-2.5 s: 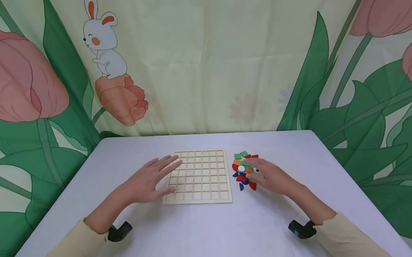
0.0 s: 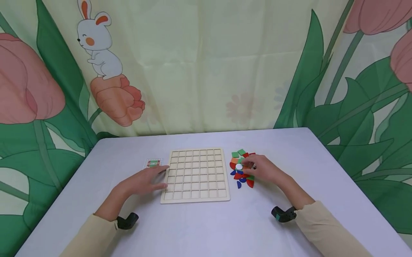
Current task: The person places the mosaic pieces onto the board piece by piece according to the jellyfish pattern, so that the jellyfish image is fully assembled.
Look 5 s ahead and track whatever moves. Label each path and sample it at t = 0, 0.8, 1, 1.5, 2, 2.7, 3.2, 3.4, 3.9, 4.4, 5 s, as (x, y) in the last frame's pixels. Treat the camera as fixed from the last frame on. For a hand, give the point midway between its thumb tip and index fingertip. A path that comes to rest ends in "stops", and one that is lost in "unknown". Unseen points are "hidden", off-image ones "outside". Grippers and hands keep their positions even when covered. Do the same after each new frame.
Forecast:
red quarter-circle piece: (245, 176) (244, 174) (244, 174) (244, 173) (236, 169) (218, 164) (208, 160) (202, 157) (194, 156) (188, 158) (185, 156)
left hand: (169, 177) (168, 178) (169, 179) (169, 180) (169, 180) (166, 175) (168, 176) (169, 181) (167, 187) stops
right hand: (244, 170) (246, 175) (246, 175) (247, 175) (236, 169) (220, 167) (209, 163) (205, 161) (196, 160) (190, 159) (187, 157)

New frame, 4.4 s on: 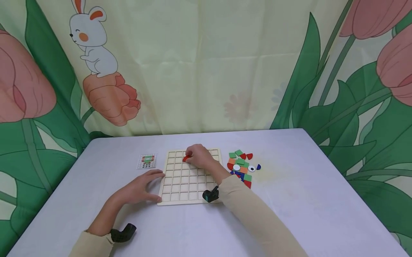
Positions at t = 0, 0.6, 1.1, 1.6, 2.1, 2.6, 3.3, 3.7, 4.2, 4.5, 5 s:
green square piece: (241, 162) (241, 162) (241, 162) (241, 162) (241, 162) (241, 162) (240, 161) (239, 159) (228, 159) (211, 160) (196, 160)
right hand: (188, 160) (184, 158) (179, 161) (185, 158) (209, 157) (235, 156) (242, 163) (243, 162) (229, 160) (213, 162) (198, 163)

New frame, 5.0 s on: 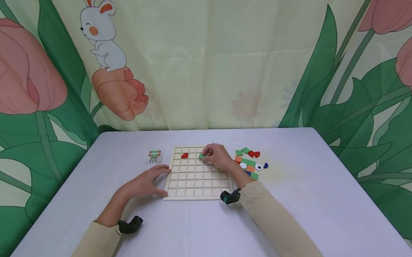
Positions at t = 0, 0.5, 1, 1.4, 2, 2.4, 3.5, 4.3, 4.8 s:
green square piece: (202, 156) (200, 157) (194, 156) stops
green square piece: (239, 152) (239, 152) (239, 152) (239, 152) (239, 152) (238, 152) (237, 153) (216, 150) (200, 155)
right hand: (204, 159) (202, 159) (197, 158) (196, 157) (198, 153) (219, 150) (240, 153) (219, 152) (204, 157)

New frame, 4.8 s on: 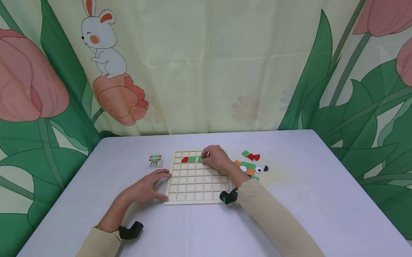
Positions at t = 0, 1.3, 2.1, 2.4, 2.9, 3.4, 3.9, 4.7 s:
green square piece: (246, 153) hidden (245, 153) (234, 152) (210, 159) (206, 159) stops
right hand: (204, 161) (240, 152) (248, 154) (237, 153) (213, 161) (209, 160) (217, 155) (247, 156)

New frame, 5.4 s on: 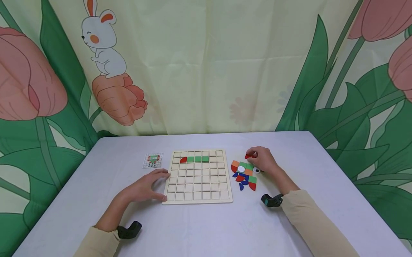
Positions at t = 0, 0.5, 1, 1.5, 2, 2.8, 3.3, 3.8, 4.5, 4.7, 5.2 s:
red quarter-circle piece: (248, 156) (243, 156) (233, 154) (215, 157) (212, 159) stops
right hand: (249, 157) (244, 158) (234, 156) (216, 159) (214, 158) (226, 157) (240, 164) (241, 169) (238, 164) stops

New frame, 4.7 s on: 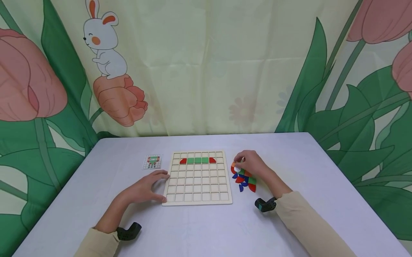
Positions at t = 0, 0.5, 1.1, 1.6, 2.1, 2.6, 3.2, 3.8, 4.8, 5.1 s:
orange square piece: (234, 164) (235, 165) (235, 164) (229, 164) (214, 167) stops
white round eye piece: (237, 169) (237, 169) (237, 169) (237, 169) (237, 169) (237, 169) (237, 169) (235, 172) (229, 166) (225, 164)
right hand: (236, 164) (235, 165) (237, 165) (230, 165) (217, 168) (215, 166) (231, 167) (233, 173) (230, 163) (226, 163)

